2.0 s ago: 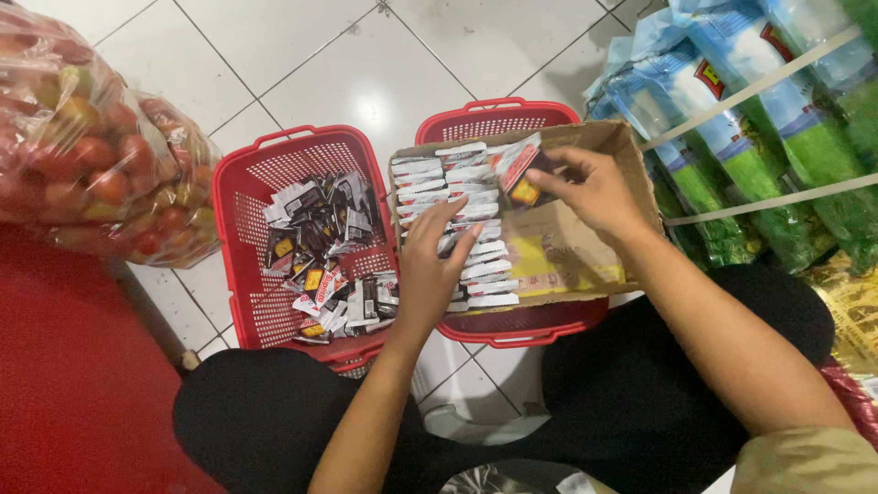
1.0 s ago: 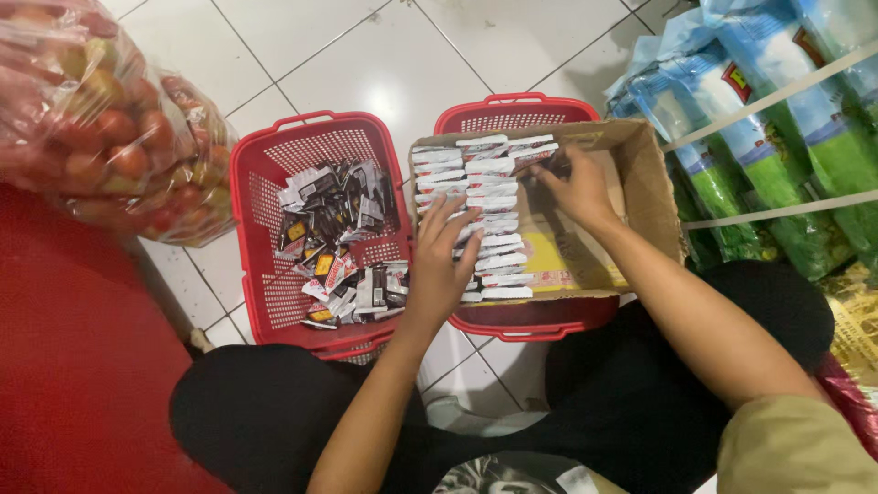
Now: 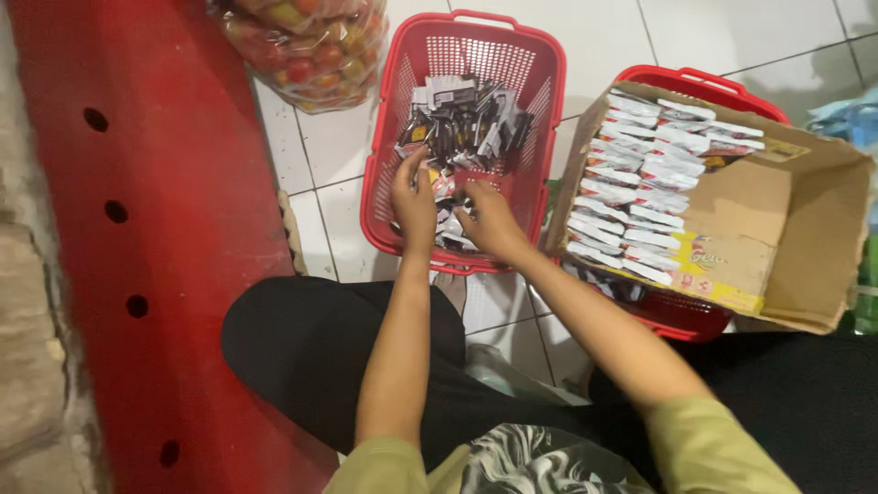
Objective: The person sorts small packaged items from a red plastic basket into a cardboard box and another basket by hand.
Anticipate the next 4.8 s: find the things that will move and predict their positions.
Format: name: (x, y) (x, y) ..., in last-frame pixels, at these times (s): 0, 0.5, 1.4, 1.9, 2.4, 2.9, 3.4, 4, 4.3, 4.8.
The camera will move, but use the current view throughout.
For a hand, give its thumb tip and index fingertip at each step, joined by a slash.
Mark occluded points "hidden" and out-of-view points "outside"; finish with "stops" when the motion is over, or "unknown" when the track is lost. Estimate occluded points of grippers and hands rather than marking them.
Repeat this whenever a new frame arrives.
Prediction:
small bunch of snack packets: hidden (461, 205) (482, 194) (811, 229) (743, 259) (765, 268) (803, 270) stops
brown and white Superco snack packet: hidden hidden hidden hidden hidden (856, 252) (765, 202) (787, 180) (732, 175) (716, 169)
left hand: (424, 163)/(423, 145) (439, 172)/(437, 154) (470, 127)/(461, 105) (655, 186)/(668, 137) (690, 240)/(713, 210) (736, 220)/(738, 198) (724, 195)/(729, 192) (703, 222)/(715, 171) (696, 230)/(698, 174) (690, 228)/(691, 169)
right hand: (458, 212)/(463, 195) (464, 232)/(483, 189) (471, 223)/(478, 178) (793, 243)/(829, 178) (744, 266)/(764, 235) (794, 259)/(814, 233) (749, 263)/(790, 198) (770, 200)/(790, 186) (719, 190)/(739, 174) (699, 190)/(744, 170)

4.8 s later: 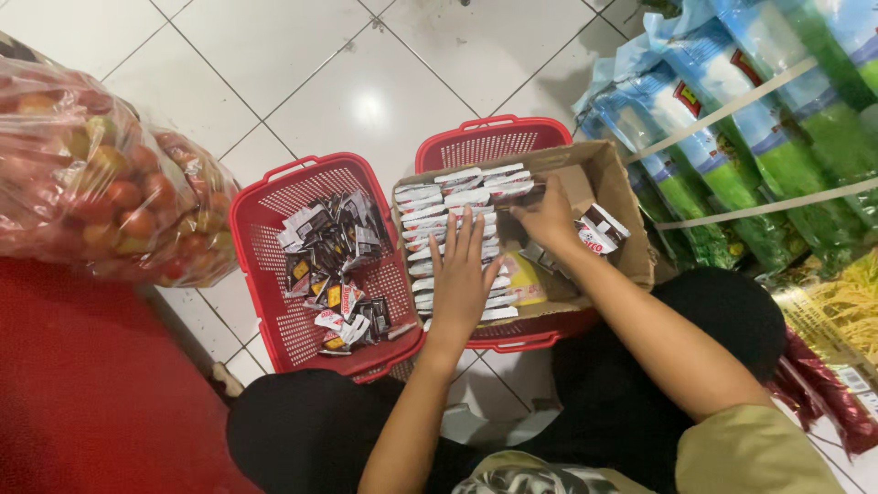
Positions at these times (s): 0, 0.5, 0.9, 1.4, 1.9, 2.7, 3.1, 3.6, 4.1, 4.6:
brown and white Superco snack packet: hidden hidden (560, 238) (533, 280) (528, 270) (513, 201) (512, 201) (509, 209) (509, 209) hidden
brown and white Superco snack packet: hidden hidden hidden hidden hidden hidden hidden hidden (561, 232) (504, 230)
left hand: (503, 258)/(477, 217) (498, 261)/(475, 219) (495, 277)/(484, 229) (505, 244)/(505, 235) (509, 255)/(493, 219) (504, 273)/(481, 217) (505, 274)/(482, 217) (505, 271)/(486, 220) (484, 231)/(484, 223) (474, 231)/(466, 214)
right hand: (515, 208)/(537, 178) (557, 215)/(562, 189) (549, 243)/(551, 214) (572, 259)/(548, 238) (534, 250)/(530, 211) (514, 204)/(526, 187) (512, 204)/(524, 189) (553, 234)/(547, 204) (566, 248)/(564, 228) (534, 256)/(536, 203)

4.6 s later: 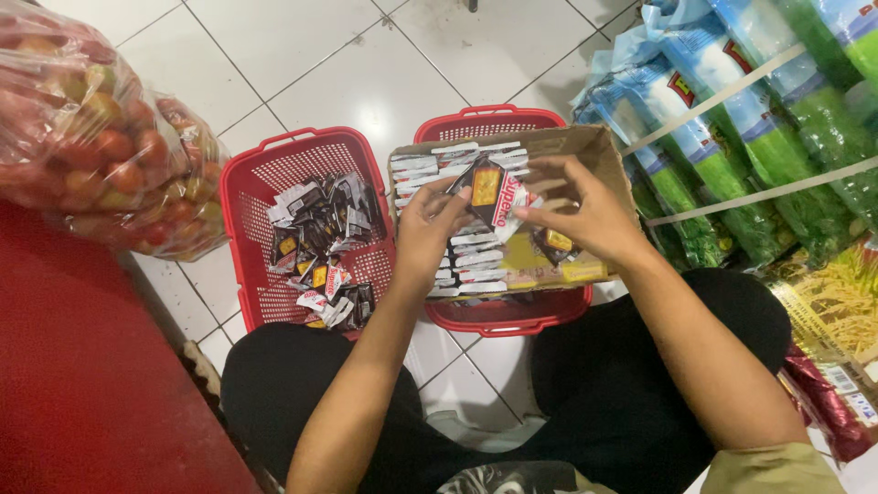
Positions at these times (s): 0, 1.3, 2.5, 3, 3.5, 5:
brown and white Superco snack packet: (556, 240) (556, 240) (517, 202) (514, 194) (512, 192) hidden
brown and white Superco snack packet: hidden hidden hidden (576, 224) (576, 224) (509, 217)
left hand: (464, 195)/(458, 182) (494, 244)/(480, 195) (489, 228)/(475, 189) (493, 246)/(476, 195) (492, 246)/(477, 195) (497, 219)/(491, 193)
right hand: (521, 220)/(527, 170) (558, 225)/(560, 186) (519, 213)/(526, 188) (512, 204)/(530, 175) (515, 206)/(522, 159) (532, 209)/(527, 180)

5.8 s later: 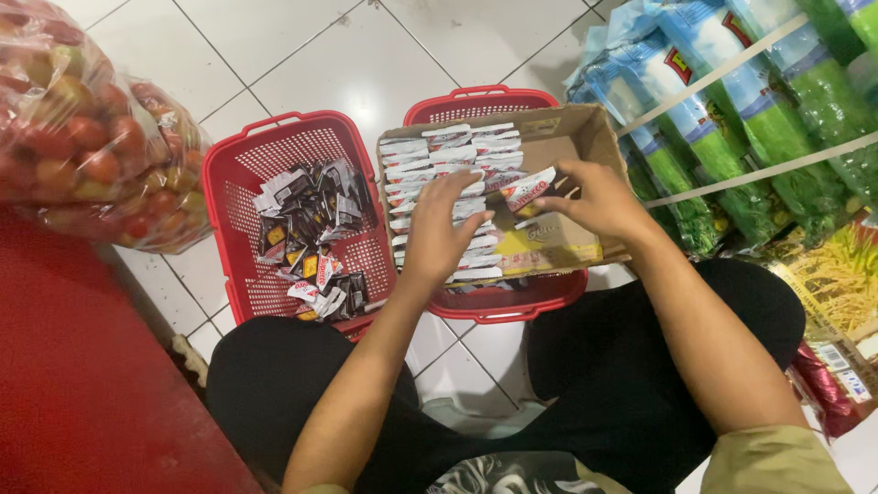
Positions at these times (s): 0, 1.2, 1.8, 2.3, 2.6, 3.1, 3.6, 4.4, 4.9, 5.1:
brown and white Superco snack packet: (530, 191) (503, 186) (510, 175) stops
left hand: (492, 216)/(476, 176) (497, 234)/(477, 178) (270, 254)/(223, 218) (317, 288)/(279, 254) (328, 282)/(292, 250) (334, 284)/(301, 252) (333, 280)/(296, 248) (341, 283)/(305, 249) (318, 263)/(284, 239) (307, 257)/(276, 237)
right hand: (540, 206)/(545, 183) (526, 186)/(528, 159) (303, 267)/(293, 234) (310, 248)/(313, 206) (317, 228)/(321, 202) (319, 244)/(310, 197) (329, 232)/(326, 197) (328, 246)/(311, 199) (323, 244)/(317, 207) (316, 247)/(315, 208)

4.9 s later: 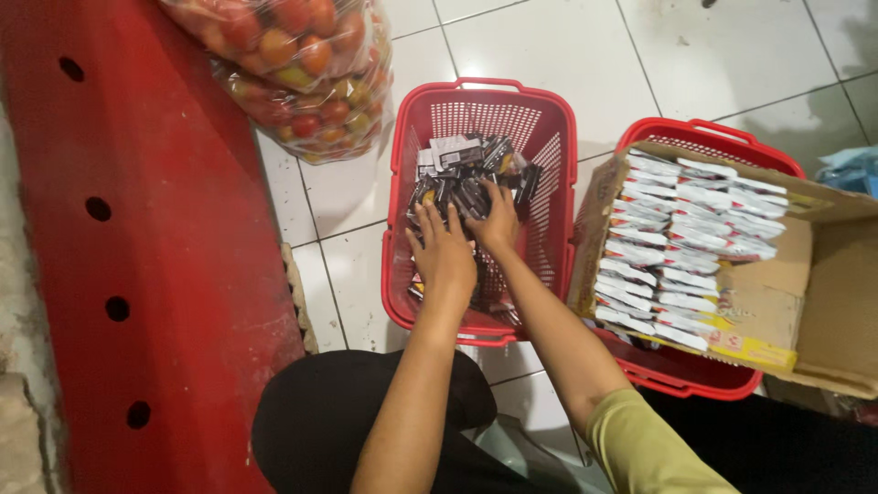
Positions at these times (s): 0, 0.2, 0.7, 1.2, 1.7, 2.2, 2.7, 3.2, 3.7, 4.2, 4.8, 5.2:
large bunch of snack packets: (464, 196) (467, 200) (514, 228) outside (870, 303) outside outside stops
brown and white Superco snack packet: hidden hidden hidden hidden hidden hidden outside (818, 291) (809, 286) (811, 293) (814, 301) (814, 301)
left hand: (473, 242)/(450, 204) (465, 232)/(444, 198) (466, 204)/(474, 189) (807, 344)/(795, 277) (724, 302)/(736, 244) (719, 290)/(737, 239) (714, 287)/(731, 235) (711, 281)/(724, 232) (709, 280)/(723, 234) (707, 280)/(723, 232) (715, 285)/(725, 229) (705, 277)/(725, 228)
right hand: (469, 220)/(482, 180) (467, 221)/(486, 182) (510, 273)/(540, 206) outside (811, 284)/(843, 258) (843, 263)/(877, 243) outside (821, 291)/(852, 257) (814, 285)/(868, 235) (815, 289)/(847, 252) (818, 294)/(844, 261) (816, 295)/(836, 263)

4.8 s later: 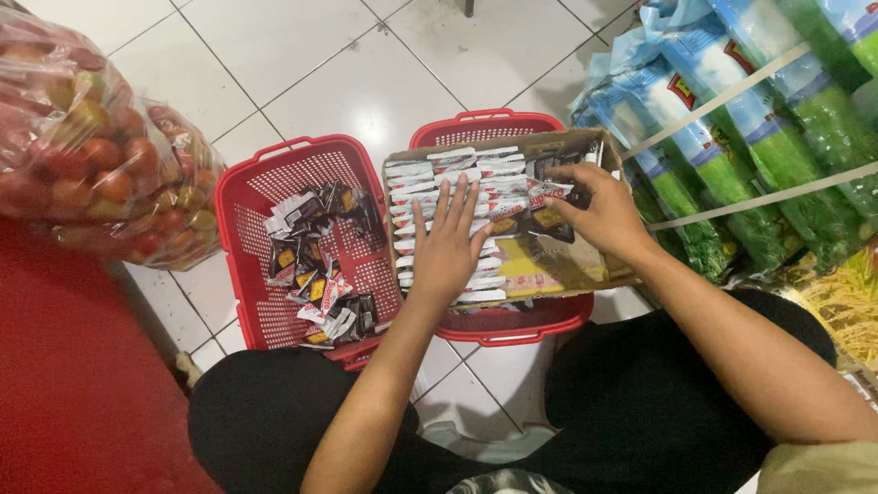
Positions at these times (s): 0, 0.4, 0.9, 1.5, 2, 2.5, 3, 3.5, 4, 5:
brown and white Superco snack packet: (549, 210) (548, 210) (548, 212) (548, 212) (548, 212) (549, 212) (539, 222) (518, 222) (517, 217) (510, 218)
right hand: (547, 203)/(550, 172) (545, 205)/(546, 176) (546, 206)/(547, 177) (546, 206)/(547, 177) (547, 205)/(547, 176) (547, 205)/(547, 177) (538, 215)/(539, 188) (525, 235)/(526, 207) (522, 234)/(536, 198) (613, 166)/(608, 153)

